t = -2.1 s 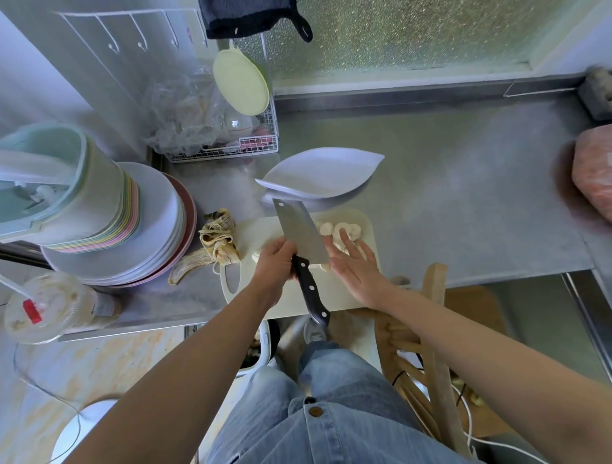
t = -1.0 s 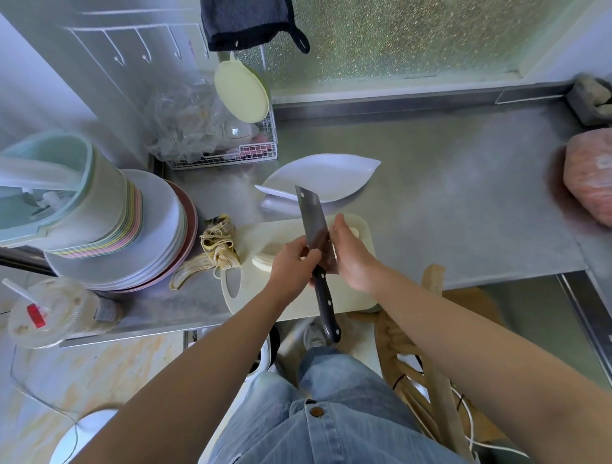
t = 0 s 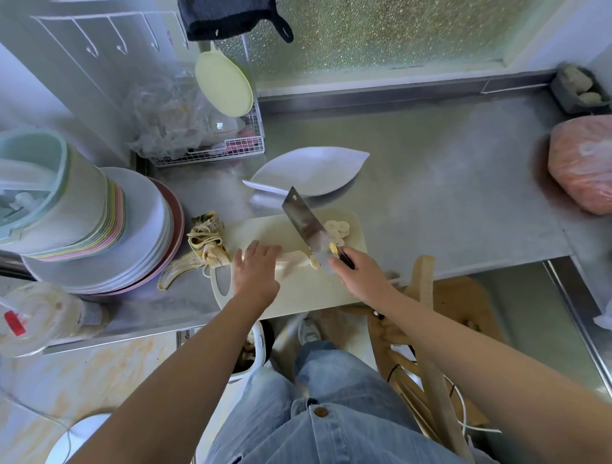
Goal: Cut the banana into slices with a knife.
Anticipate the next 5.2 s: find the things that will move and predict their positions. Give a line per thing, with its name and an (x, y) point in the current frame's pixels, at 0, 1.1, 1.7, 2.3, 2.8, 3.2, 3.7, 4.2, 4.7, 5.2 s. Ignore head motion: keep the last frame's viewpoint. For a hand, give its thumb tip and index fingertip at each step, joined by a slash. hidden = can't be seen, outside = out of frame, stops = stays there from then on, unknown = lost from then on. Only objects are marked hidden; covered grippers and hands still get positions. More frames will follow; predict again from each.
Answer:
black-handled cleaver knife: (327, 247) (340, 251) (329, 252) (326, 250) (309, 253) (309, 257) (308, 264) (308, 258) (308, 258) (305, 263)
peeled banana: (281, 261) (270, 248) (277, 264) (273, 267) (277, 267) stops
left hand: (272, 276)/(279, 244) (275, 257)/(260, 256) (278, 273)/(270, 258) (275, 273)/(272, 255) (270, 288)/(284, 266) (270, 285)/(285, 266) (271, 287)/(286, 269) (272, 280)/(279, 273) (274, 278)/(279, 277) (276, 279)/(278, 279)
right hand: (330, 259)/(344, 272) (347, 258)/(357, 268) (337, 263)/(342, 271) (325, 256)/(333, 259) (315, 252)/(319, 251) (314, 254)/(317, 252) (311, 265)/(315, 263) (312, 256)/(320, 260) (313, 256)/(318, 258) (308, 265)/(315, 270)

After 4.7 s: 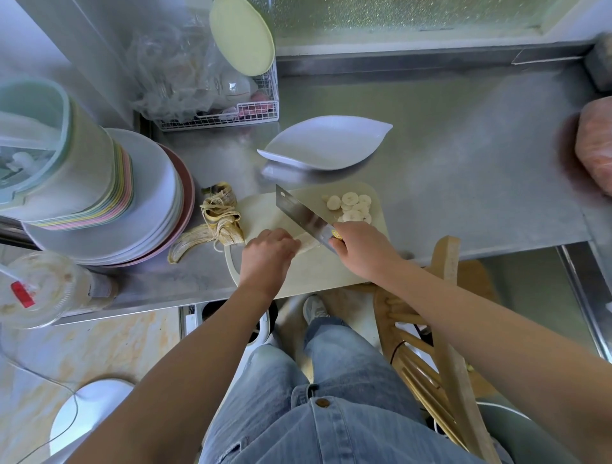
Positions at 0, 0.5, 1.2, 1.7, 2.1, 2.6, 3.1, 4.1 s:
right hand: (333, 234)/(338, 235) (327, 242)/(333, 248) (328, 236)/(333, 236) (325, 236)/(331, 241) (326, 233)/(334, 237) (320, 242)/(324, 241) (325, 235)/(331, 237) (321, 235)/(326, 237)

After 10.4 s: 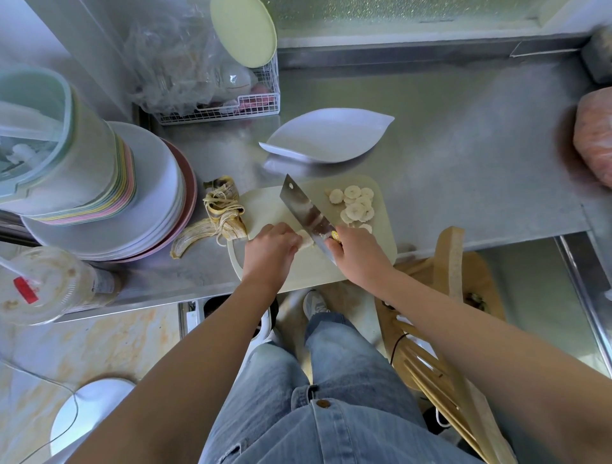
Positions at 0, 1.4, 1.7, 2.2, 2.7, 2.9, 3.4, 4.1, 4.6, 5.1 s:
black-handled cleaver knife: (326, 234) (320, 240) (322, 235) (322, 238) (318, 240) (321, 232) (319, 237) (327, 234) (342, 236) (350, 233)
left hand: (290, 248)/(295, 250) (292, 249)/(296, 250) (290, 251)/(293, 245) (285, 248)/(289, 251) (285, 251)/(289, 252) (288, 248)/(291, 247) (286, 250)/(290, 251) (282, 256)/(283, 237) stops
right hand: (327, 234)/(334, 239) (319, 240)/(326, 244) (324, 235)/(331, 240) (323, 238)/(328, 239) (318, 241)/(326, 246) (323, 233)/(331, 240) (319, 237)/(326, 239) (329, 234)/(336, 241) (343, 237)/(351, 246) (351, 233)/(359, 242)

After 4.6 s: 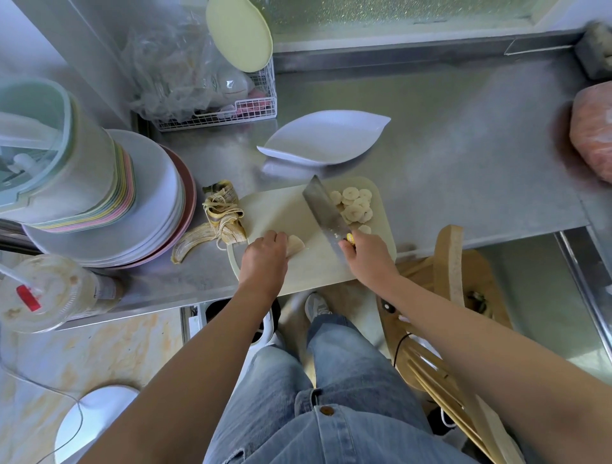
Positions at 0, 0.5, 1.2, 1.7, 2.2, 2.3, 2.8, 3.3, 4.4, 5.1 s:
black-handled cleaver knife: (341, 237) (349, 233) (335, 230) (331, 232) (324, 239) (323, 240) (330, 233) stops
peeled banana: (291, 246) (291, 246) (299, 241) stops
left hand: (281, 257)/(280, 241) (283, 255)/(283, 238) (294, 258)/(294, 237) (288, 256)/(297, 252) (288, 261)/(296, 253) (288, 261)/(295, 253) (287, 260)/(295, 254) (288, 261)/(296, 254) (286, 265)/(293, 258) (288, 253)/(294, 251)
right hand: (343, 238)/(350, 247) (351, 233)/(358, 243) (335, 231)/(344, 238) (333, 231)/(339, 233) (326, 240)/(332, 243) (326, 242)/(332, 244) (333, 233)/(340, 238) (332, 236)/(341, 245) (324, 238)/(331, 240) (329, 233)/(337, 237)

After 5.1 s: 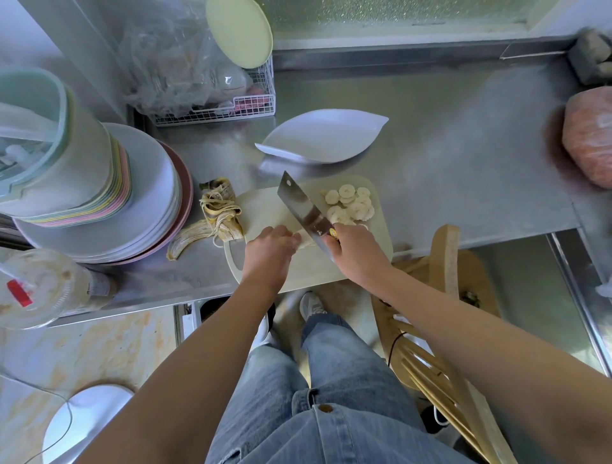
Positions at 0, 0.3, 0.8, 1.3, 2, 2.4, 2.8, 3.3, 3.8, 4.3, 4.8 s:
black-handled cleaver knife: (324, 232) (322, 237) (323, 228) (319, 235) (319, 231) (318, 235) (315, 235) (319, 233) (313, 239) (340, 229) (338, 213)
peeled banana: (298, 239) (299, 240) (300, 239) (298, 240) (295, 240) (296, 240) (295, 241) (296, 241) (295, 241) (295, 241) (275, 244)
left hand: (285, 251)/(291, 249) (284, 260)/(291, 255) (284, 256)/(290, 253) (284, 258)/(292, 254) (286, 249)/(291, 250) (285, 253)/(289, 254) (287, 254)/(291, 254) (286, 252)/(290, 254) (285, 258)/(289, 255) (292, 243)/(292, 235) (319, 207)/(330, 224)
right hand: (326, 231)/(334, 235) (323, 236)/(330, 240) (325, 229)/(334, 235) (322, 236)/(329, 240) (321, 231)/(330, 235) (318, 234)/(327, 238) (316, 235)/(325, 242) (319, 231)/(327, 235) (312, 241)/(321, 244) (343, 230)/(351, 236) (344, 243)/(347, 233)

